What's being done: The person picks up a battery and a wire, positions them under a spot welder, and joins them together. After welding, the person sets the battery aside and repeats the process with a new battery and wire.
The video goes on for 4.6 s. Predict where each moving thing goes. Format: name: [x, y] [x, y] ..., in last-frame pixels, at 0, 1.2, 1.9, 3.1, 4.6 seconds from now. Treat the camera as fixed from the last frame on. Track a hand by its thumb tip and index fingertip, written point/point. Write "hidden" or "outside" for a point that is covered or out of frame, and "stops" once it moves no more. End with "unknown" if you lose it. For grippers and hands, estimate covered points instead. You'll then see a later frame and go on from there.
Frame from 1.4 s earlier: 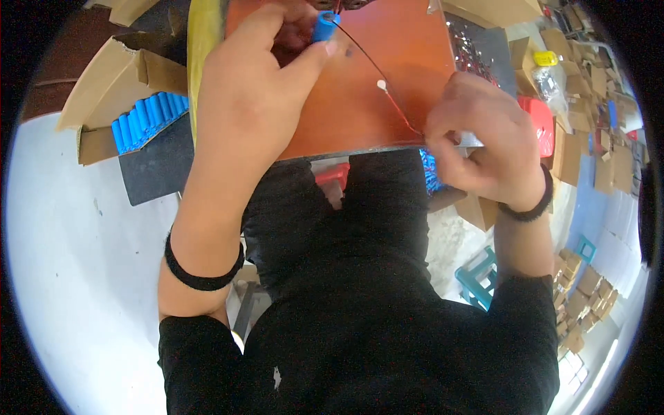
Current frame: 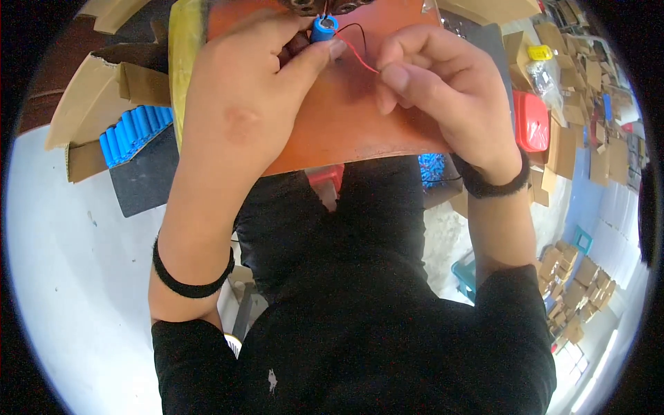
blue cylindrical battery: [323, 30] [337, 39] hidden hidden hidden
red and black wire: [362, 59] [376, 61] hidden hidden hidden
blue cylindrical battery: hidden hidden hidden [293, 79] [249, 66]
red and black wire: hidden hidden hidden [541, 102] [436, 66]
left hand: [326, 50]/[313, 28] [340, 68]/[324, 34] [125, 134]/[121, 118] [307, 93]/[296, 65] [264, 74]/[251, 42]
right hand: [390, 74]/[377, 69] [399, 70]/[386, 67] [488, 161]/[492, 154] [550, 128]/[552, 119] [472, 101]/[485, 96]

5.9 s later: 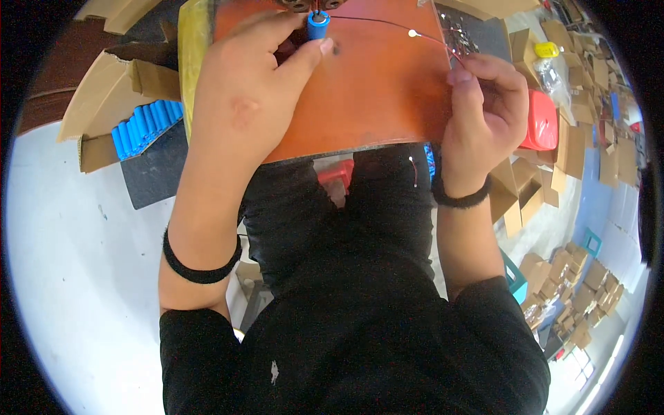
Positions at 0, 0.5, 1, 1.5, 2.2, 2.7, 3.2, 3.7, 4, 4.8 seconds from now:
blue cylindrical battery: [317, 26] [309, 42] [351, 108] [319, 56] [313, 28] [314, 25] [462, 151] hidden hidden hidden
red and black wire: [420, 35] [398, 30] [379, 20] [373, 21] [365, 8] [450, 84] [500, 159] hidden hidden hidden
left hand: [327, 47]/[304, 27] [316, 57]/[303, 44] [301, 96]/[333, 78] [320, 76]/[301, 55] [316, 51]/[287, 22] [310, 49]/[289, 30] [202, 125]/[189, 113] [156, 126]/[157, 105] [141, 121]/[139, 105] [191, 143]/[187, 123]
right hand: [460, 72]/[473, 66] [448, 60]/[452, 42] [425, 32]/[423, 20] [407, 32]/[405, 19] [400, 19]/[402, 15] [396, 21]/[395, 16] [523, 159]/[526, 157] [473, 179]/[474, 176] [505, 153]/[511, 143] [562, 102]/[563, 99]

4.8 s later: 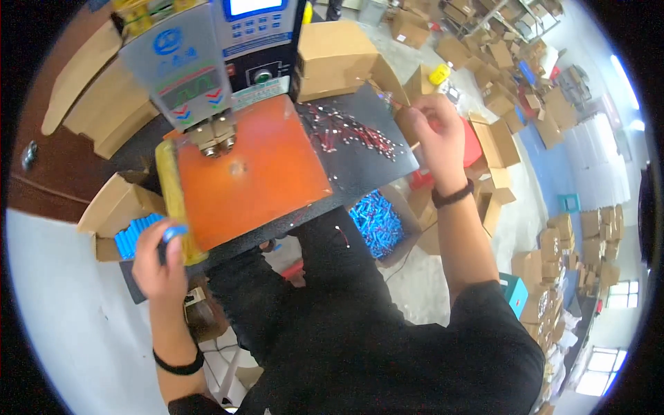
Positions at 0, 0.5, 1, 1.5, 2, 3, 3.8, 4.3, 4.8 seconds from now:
blue cylindrical battery: [173, 233] [239, 164] [236, 159] [219, 191] [235, 158] [236, 158] [240, 161] [239, 154] [235, 157]
red and black wire: hidden [291, 164] [289, 161] [280, 176] [290, 159] [290, 162] [261, 149] [261, 145] [258, 151]
left hand: [178, 233]/[175, 221] [241, 176]/[233, 157] [239, 172]/[227, 158] [226, 193]/[220, 177] [240, 166]/[229, 158] [242, 166]/[229, 157] [241, 174]/[233, 159] [241, 166]/[232, 159] [235, 166]/[229, 156]
right hand: [411, 117]/[412, 114] [325, 169]/[327, 164] [323, 169]/[323, 162] [315, 184]/[318, 183] [324, 167]/[326, 163] [323, 172]/[323, 164] [278, 145]/[279, 142] [277, 145]/[276, 144] [274, 149]/[273, 147]

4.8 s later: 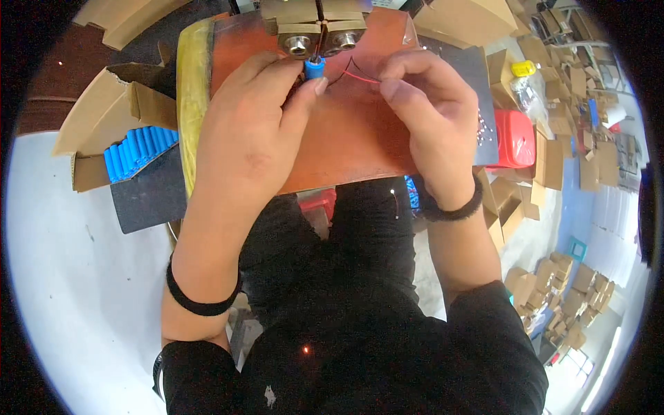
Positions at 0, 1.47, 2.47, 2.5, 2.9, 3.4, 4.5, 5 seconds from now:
blue cylindrical battery: hidden [103, 151] [258, 120] [263, 121] [291, 109] [304, 86] [311, 65] [306, 96]
red and black wire: hidden hidden hidden hidden [480, 78] [373, 92] [358, 71] [383, 86]
left hand: [311, 84]/[301, 67] [102, 153]/[99, 141] [251, 129]/[245, 100] [258, 130]/[251, 101] [300, 125]/[287, 95] [301, 108]/[301, 72] [310, 84]/[308, 60] [315, 115]/[303, 82]
right hand: [387, 83]/[385, 79] [477, 123]/[481, 117] [485, 90]/[492, 78] [481, 90]/[487, 78] [495, 98]/[491, 86] [401, 114]/[396, 103] [380, 87]/[381, 87] [407, 104]/[405, 77]

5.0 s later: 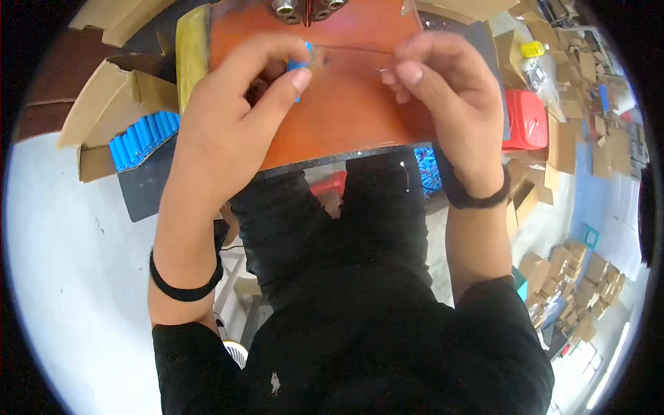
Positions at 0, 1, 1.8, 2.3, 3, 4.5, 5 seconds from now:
blue cylindrical battery: [299, 68] [304, 36] [480, 154] hidden hidden hidden hidden
red and black wire: [373, 52] [316, 29] hidden hidden hidden hidden hidden
blue cylindrical battery: hidden hidden hidden hidden hidden [278, 81] [299, 51]
red and black wire: hidden hidden hidden hidden hidden [378, 82] [393, 76]
left hand: [308, 85]/[295, 56] [304, 55]/[294, 35] [155, 121]/[147, 109] [166, 130]/[165, 112] [170, 126]/[170, 107] [272, 106]/[260, 73] [299, 71]/[285, 47]
right hand: [400, 68]/[396, 42] [343, 21]/[356, 9] [508, 149]/[510, 141] [485, 167]/[491, 154] [470, 109]/[474, 108] [423, 106]/[421, 105] [429, 107]/[435, 101]

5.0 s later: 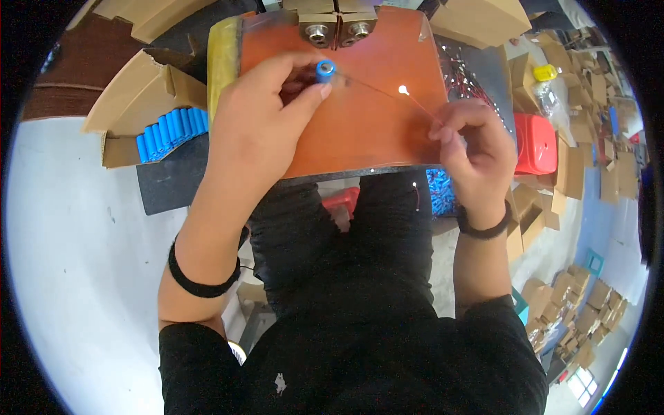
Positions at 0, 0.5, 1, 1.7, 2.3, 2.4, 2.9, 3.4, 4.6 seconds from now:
red and black wire: [411, 102] [415, 92] [416, 90] [379, 82] [373, 68] [369, 69] [376, 69] hidden hidden
left hand: [324, 91]/[312, 66] [324, 79]/[317, 60] [325, 78]/[312, 56] [333, 101]/[327, 73] [339, 77]/[325, 64] [338, 79]/[323, 65] [337, 91]/[320, 74] [206, 128]/[201, 111] [195, 133]/[191, 123]
right hand: [442, 134]/[448, 129] [446, 122]/[453, 114] [445, 118]/[454, 113] [411, 98]/[413, 100] [417, 103]/[420, 96] [413, 101]/[416, 94] [403, 85]/[405, 86] [495, 203]/[491, 204] [486, 141]/[489, 141]

